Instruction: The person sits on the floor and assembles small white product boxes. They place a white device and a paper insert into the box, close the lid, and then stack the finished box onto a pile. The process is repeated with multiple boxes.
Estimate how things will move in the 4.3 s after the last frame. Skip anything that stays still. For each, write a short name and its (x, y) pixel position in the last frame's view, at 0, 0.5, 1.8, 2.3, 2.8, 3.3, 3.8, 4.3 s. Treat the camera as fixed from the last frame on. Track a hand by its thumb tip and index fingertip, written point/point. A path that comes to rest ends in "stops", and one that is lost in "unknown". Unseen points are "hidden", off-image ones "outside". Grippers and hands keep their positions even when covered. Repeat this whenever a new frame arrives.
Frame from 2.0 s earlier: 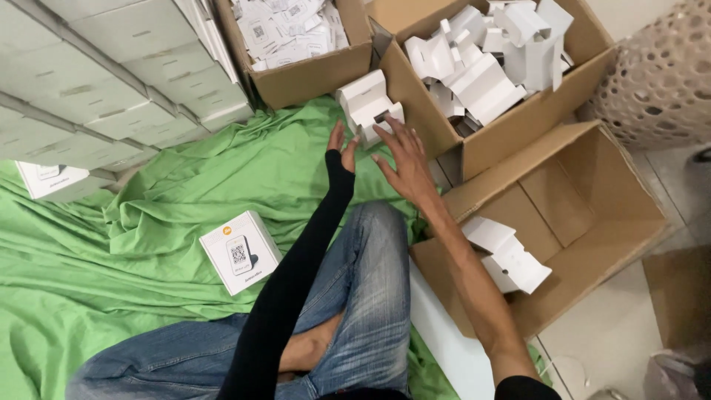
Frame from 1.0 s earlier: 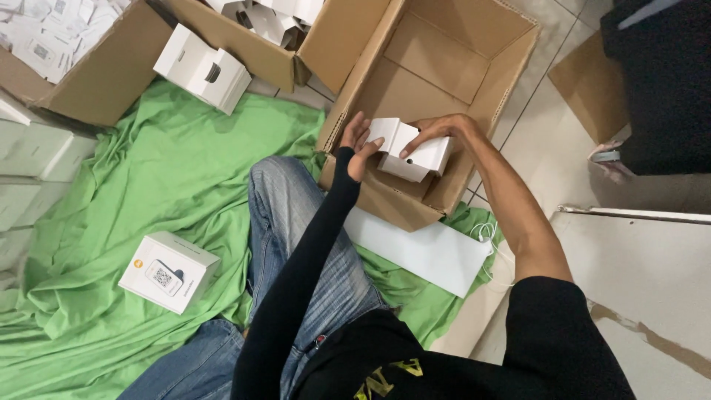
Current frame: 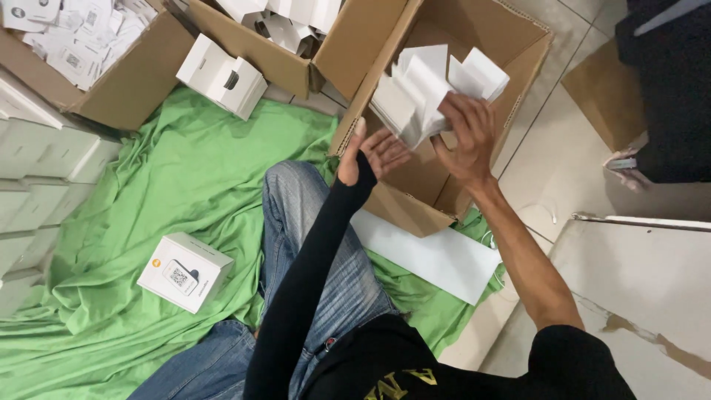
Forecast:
stack of white cardboard inserts: (431, 91) (390, 160) (223, 191) (255, 208) (219, 172) (180, 129) (174, 123) (173, 117)
left hand: (364, 135)/(393, 127) (339, 142)/(368, 136) (193, 186)/(208, 176) (246, 198)/(249, 188) (176, 166)/(195, 161) (146, 124)/(166, 135) (148, 142)/(143, 141) (146, 128)/(142, 130)
right hand: (434, 129)/(445, 97) (412, 175)/(408, 167) (227, 175)/(223, 168) (249, 192)/(250, 185) (229, 116)/(232, 121) (201, 95)/(191, 84) (201, 87)/(206, 81) (211, 86)/(216, 88)

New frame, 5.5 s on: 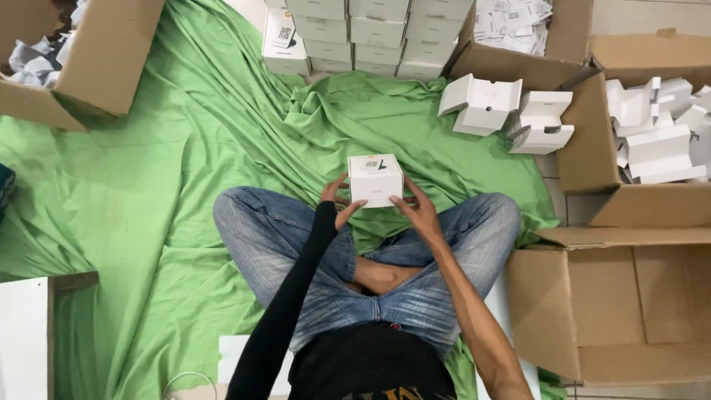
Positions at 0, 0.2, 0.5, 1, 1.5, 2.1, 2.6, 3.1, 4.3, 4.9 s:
white product box with QR picture: (374, 180) (375, 177) (380, 184) (375, 190) (382, 198) (380, 189) (376, 177) (376, 161) stops
white insert with round hole: hidden hidden hidden hidden hidden (377, 191) (377, 191) (373, 186) (422, 160) (493, 88)
left hand: (364, 205)/(344, 171) (369, 200)/(358, 153) (371, 206)/(376, 164) (372, 217)/(377, 179) (378, 180)/(376, 174) (379, 167)/(377, 164) (370, 124)/(372, 108) (352, 200)/(357, 169) (399, 171)/(402, 121) (463, 99)/(473, 56)
right hand: (391, 200)/(403, 174) (389, 192)/(401, 166) (398, 186)/(400, 167) (411, 191)/(417, 168) (404, 216)/(409, 192) (396, 224)/(388, 203) (383, 227)/(380, 204) (389, 198)/(389, 162) (448, 178)/(453, 133) (526, 105)/(532, 59)

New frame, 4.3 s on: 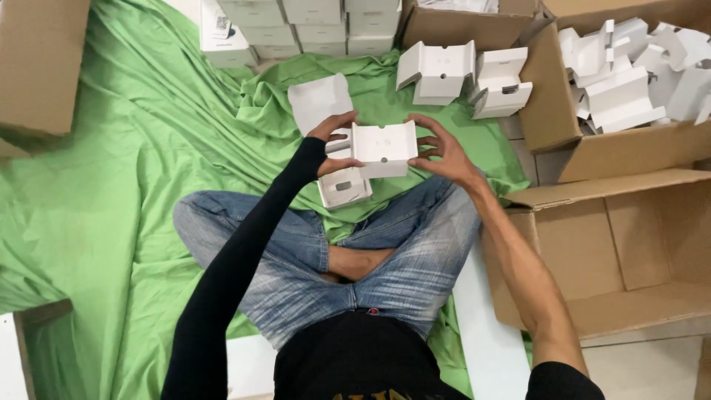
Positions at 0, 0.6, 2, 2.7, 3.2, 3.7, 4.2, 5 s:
white insert with round hole: (383, 148) (451, 66) (422, 77) (411, 73) stops
white insert with slot: (343, 187) (343, 187) (343, 187) (346, 161) (453, 96) (521, 49) (506, 64) (493, 78)
left hand: (361, 162)/(357, 110) (424, 79)/(428, 32) (390, 97)/(386, 37) (338, 190)/(341, 181) (430, 132)/(435, 121) (503, 78)/(510, 65) (492, 101)/(500, 60) (349, 177)/(348, 155)
right hand: (413, 163)/(412, 116) (486, 78)/(486, 28) (435, 104)/(454, 33) (369, 184)/(363, 177) (464, 131)/(470, 114) (536, 70)/(540, 58) (506, 89)/(514, 63) (349, 175)/(343, 157)

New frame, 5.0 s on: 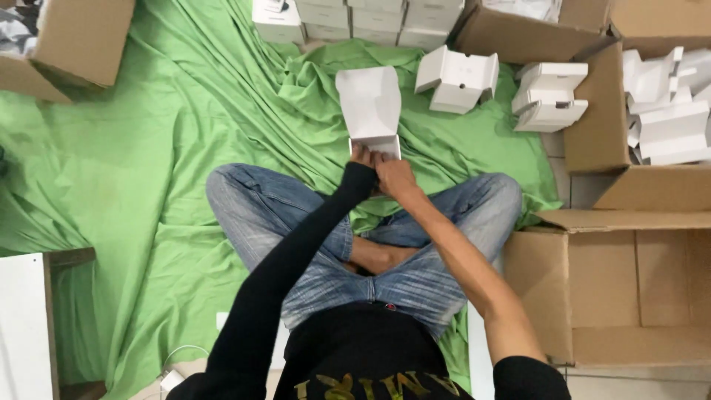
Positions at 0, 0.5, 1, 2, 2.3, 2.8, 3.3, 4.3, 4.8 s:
white QR code card: hidden hidden hidden (395, 153) (384, 162) (377, 170) (376, 175) (432, 158) (393, 173)
left hand: (379, 174)/(382, 152) (385, 175)/(378, 153) (375, 185)/(375, 175) (373, 160)/(375, 147) (376, 168)/(379, 161) (378, 162)/(380, 159) (376, 164)/(373, 156) (365, 155)/(368, 147) (379, 162)/(385, 160)
right hand: (380, 173)/(377, 154) (382, 186)/(378, 148) (384, 185)/(373, 158) (404, 160)/(412, 153) (393, 172)/(405, 154) (384, 179)/(392, 164) (393, 178)/(399, 160) (448, 170)/(445, 166) (396, 170)/(411, 157)

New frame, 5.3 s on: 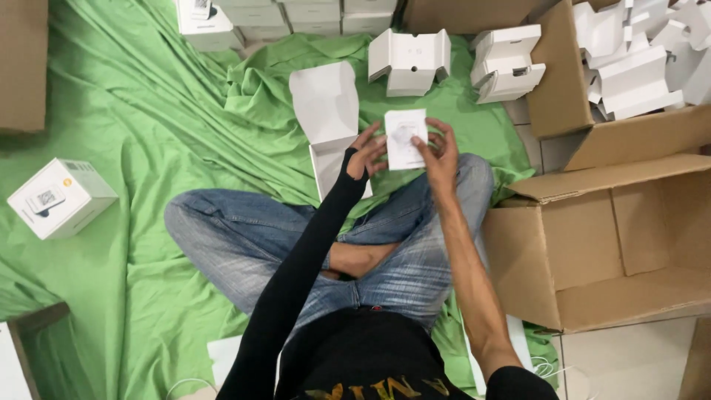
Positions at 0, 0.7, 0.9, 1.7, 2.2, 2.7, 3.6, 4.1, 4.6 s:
white product box with QR picture: (334, 147) (334, 147) (345, 147) (338, 172) (333, 161) (327, 156) (325, 150) outside hidden
left hand: (379, 139)/(378, 122) (284, 106)/(281, 96) (297, 117)/(312, 119) (321, 177)/(310, 151) (319, 185)/(313, 167) (325, 183)/(307, 162) (306, 175)/(306, 163) outside unknown
right hand: (413, 140)/(427, 119) (380, 97)/(373, 92) (371, 101)/(368, 107) (362, 174)/(364, 147) (360, 183)/(364, 166) (363, 176)/(368, 160) (354, 163)/(359, 149) outside outside

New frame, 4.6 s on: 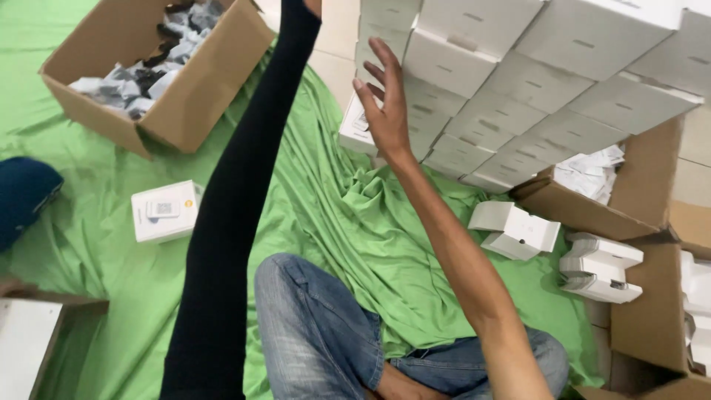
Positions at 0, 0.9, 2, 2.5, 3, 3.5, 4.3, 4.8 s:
white product box with QR picture: (166, 212) (164, 208) (427, 256) (426, 264) (427, 271) (431, 275) (444, 246) (436, 249)
white insert with round hole: hidden hidden hidden hidden hidden hidden (436, 255) (435, 270)
right hand: (355, 83)/(376, 39) (185, 216)/(203, 194) (461, 268)/(459, 251) (450, 294)/(451, 279) (454, 293)/(452, 283) (458, 308)/(445, 306) (428, 292)/(432, 258) (453, 281)/(461, 250)

